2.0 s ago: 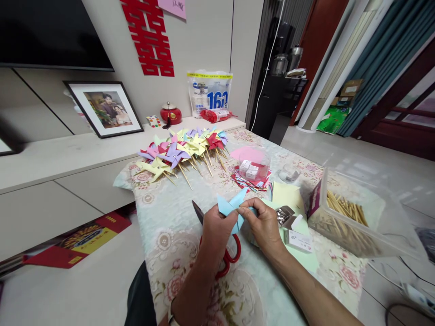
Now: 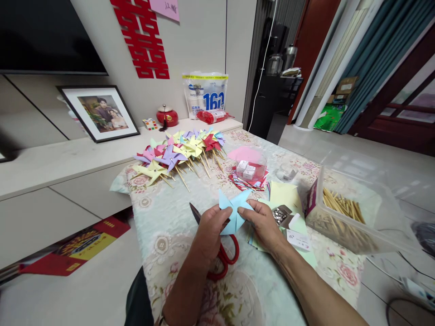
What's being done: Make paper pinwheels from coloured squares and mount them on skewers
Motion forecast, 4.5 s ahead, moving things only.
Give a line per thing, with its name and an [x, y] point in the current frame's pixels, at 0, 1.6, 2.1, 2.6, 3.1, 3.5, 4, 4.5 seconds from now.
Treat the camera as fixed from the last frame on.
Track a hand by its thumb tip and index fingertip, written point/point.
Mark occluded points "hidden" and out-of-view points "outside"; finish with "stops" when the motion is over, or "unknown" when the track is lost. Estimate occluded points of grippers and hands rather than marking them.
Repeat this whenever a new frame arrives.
light blue paper pinwheel: [235, 209] hidden hidden hidden [250, 197] [258, 197] [246, 221] [248, 237]
bamboo skewer: hidden hidden hidden [297, 137] [194, 187] [214, 192] [206, 195] [225, 198]
left hand: [236, 208]/[236, 210] [352, 207]/[354, 211] [358, 203]/[352, 209] [298, 157]/[299, 157] [197, 185]/[191, 184] [217, 187]/[211, 191] [208, 187]/[202, 180] [230, 190]/[221, 181]

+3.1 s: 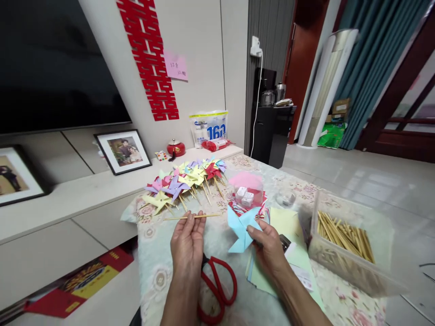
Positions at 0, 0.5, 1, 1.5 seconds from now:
light blue paper pinwheel: [243, 227] [251, 226] [238, 253] [239, 271]
bamboo skewer: [193, 217] [211, 222] [203, 225] [219, 229]
left hand: [195, 216]/[190, 214] [213, 217]/[208, 221] [204, 218]/[200, 210] [222, 221]/[217, 210]
right hand: [249, 227]/[247, 227] [254, 227]/[252, 220] [242, 248]/[241, 247] [244, 268]/[243, 267]

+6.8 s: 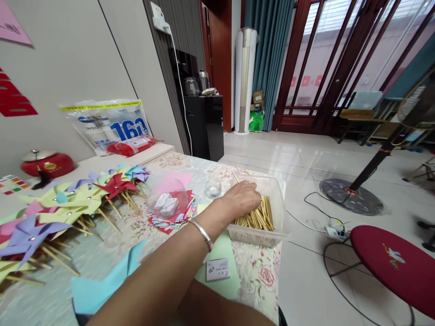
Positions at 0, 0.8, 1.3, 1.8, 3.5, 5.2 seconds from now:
light blue paper pinwheel: hidden [121, 294] [133, 279] [138, 263] [145, 265] [143, 264]
bamboo skewer: hidden [82, 224] [15, 279] outside [123, 304] [7, 248]
bamboo skewer: hidden [89, 237] [27, 280] outside outside outside
left hand: [254, 203]/[251, 207] [126, 200]/[139, 194] [82, 236]/[86, 234] [47, 258]/[55, 253] [131, 273]/[125, 259] [46, 242]/[49, 221]

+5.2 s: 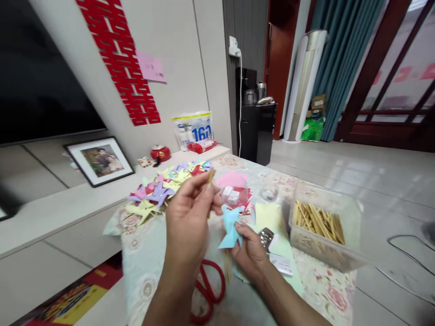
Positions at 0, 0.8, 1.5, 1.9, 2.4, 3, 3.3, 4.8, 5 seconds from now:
light blue paper pinwheel: [230, 227] [226, 240] [218, 248] [224, 248] [224, 247] [224, 246] [223, 247] [225, 248] [227, 250]
bamboo skewer: [209, 186] [210, 226] [218, 230] [221, 232] [222, 234] [222, 235] [222, 235] [225, 235] [227, 236]
left hand: [224, 187]/[218, 178] [212, 227]/[212, 218] [220, 234]/[219, 224] [223, 241]/[224, 228] [222, 245]/[225, 233] [220, 244]/[226, 235] [217, 245]/[225, 234] [211, 249]/[222, 238] [211, 249]/[223, 238]
right hand: [235, 223]/[235, 221] [231, 240]/[229, 238] [231, 241]/[223, 244] [236, 239]/[226, 239] [237, 238]/[227, 238] [235, 238]/[225, 239] [234, 239]/[224, 240] stops

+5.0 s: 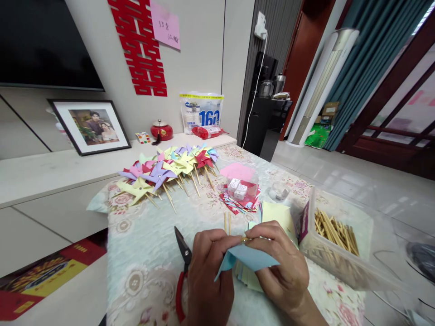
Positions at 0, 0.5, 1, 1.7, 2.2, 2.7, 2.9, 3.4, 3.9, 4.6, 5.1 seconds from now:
light blue paper pinwheel: [245, 258] [244, 258] [245, 256] [247, 260] [249, 261] [250, 262] [251, 262] [251, 262] [237, 244] [243, 256] [245, 247]
bamboo skewer: [245, 240] [244, 240] [243, 240] [244, 241] [243, 242] [244, 244] [245, 244] [246, 247] [243, 248] [240, 248] hidden
left hand: [223, 253]/[240, 242] [224, 253]/[237, 241] [221, 253]/[237, 241] [219, 255]/[236, 242] [219, 258]/[236, 244] [224, 260]/[239, 246] [225, 260]/[238, 246] [225, 260]/[241, 250] [223, 246]/[235, 240] [224, 251]/[236, 248] [235, 252]/[241, 255]
right hand: [257, 249]/[245, 248] [256, 247]/[244, 248] [255, 248]/[243, 250] [257, 250]/[244, 251] [258, 251]/[246, 253] [259, 252]/[250, 255] [260, 253]/[250, 255] [258, 251]/[247, 248] [245, 239]/[244, 243] [252, 252]/[244, 253] [247, 251]/[250, 255]

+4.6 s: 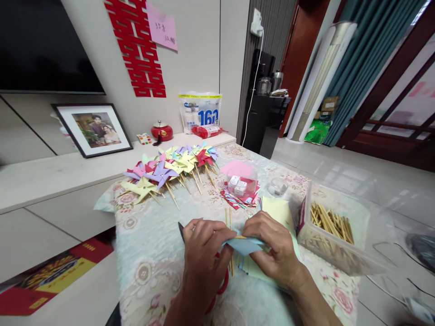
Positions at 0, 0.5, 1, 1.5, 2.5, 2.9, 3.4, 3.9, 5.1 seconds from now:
light blue paper pinwheel: [243, 244] [244, 237] [239, 232] [236, 235] [237, 236] [239, 238] [230, 226] [221, 222] [214, 213]
bamboo skewer: [239, 237] hidden hidden hidden hidden hidden hidden hidden [220, 239]
left hand: [225, 241]/[236, 238] [236, 242]/[241, 245] [242, 234]/[240, 237] [240, 237]/[238, 242] [240, 240]/[236, 247] [241, 239]/[239, 244] [233, 230]/[231, 226] [228, 226]/[225, 220] [222, 228]/[221, 222]
right hand: [251, 241]/[243, 241] [247, 240]/[249, 244] [255, 223]/[249, 210] [251, 227]/[239, 227] [245, 229]/[235, 229] [245, 230]/[237, 234] [251, 219]/[247, 210] [238, 229]/[232, 221] [236, 228]/[234, 226]

